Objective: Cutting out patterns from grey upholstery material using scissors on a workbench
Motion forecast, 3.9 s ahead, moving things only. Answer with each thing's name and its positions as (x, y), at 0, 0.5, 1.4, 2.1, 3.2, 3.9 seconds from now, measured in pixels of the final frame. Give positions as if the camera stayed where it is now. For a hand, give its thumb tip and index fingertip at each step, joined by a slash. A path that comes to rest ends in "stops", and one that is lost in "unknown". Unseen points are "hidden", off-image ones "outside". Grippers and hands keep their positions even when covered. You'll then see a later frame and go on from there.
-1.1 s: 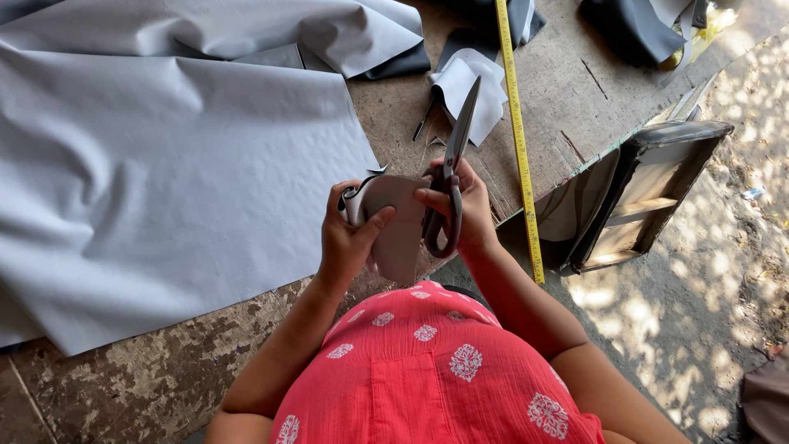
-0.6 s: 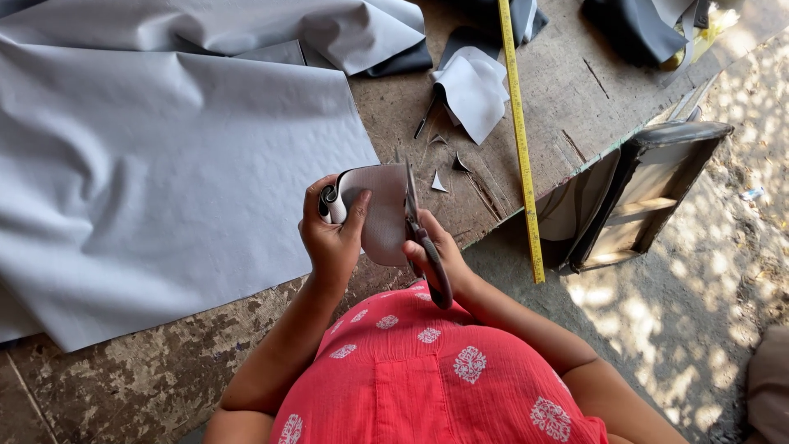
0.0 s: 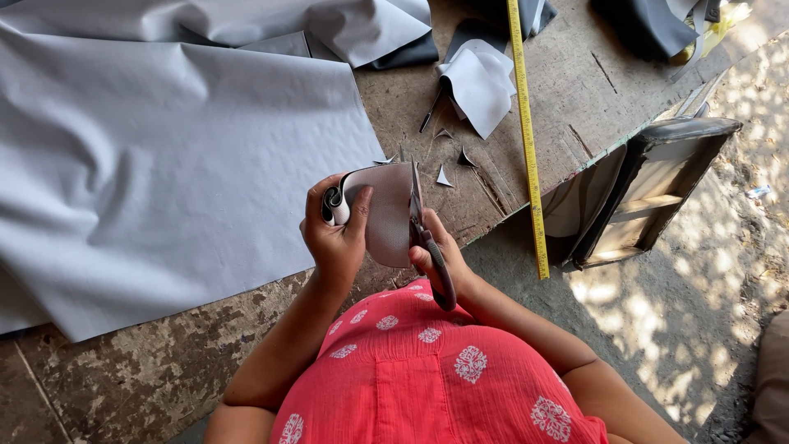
large dark-handled scissors: (423, 236) (409, 247) (387, 259) (531, 148) (551, 142) (543, 143)
folded grey upholstery piece: (376, 210) (356, 221) (305, 249) (455, 141) (468, 110) (463, 80)
left hand: (366, 189)/(341, 179) (345, 199)/(324, 189) (304, 228)/(298, 215) (458, 123)/(443, 101) (451, 113)/(423, 98) (447, 93)/(426, 90)
right hand: (411, 247)/(406, 222) (397, 263)/(392, 243) (371, 293)/(374, 251) (512, 151)/(516, 148) (544, 153)/(558, 131) (536, 152)/(548, 135)

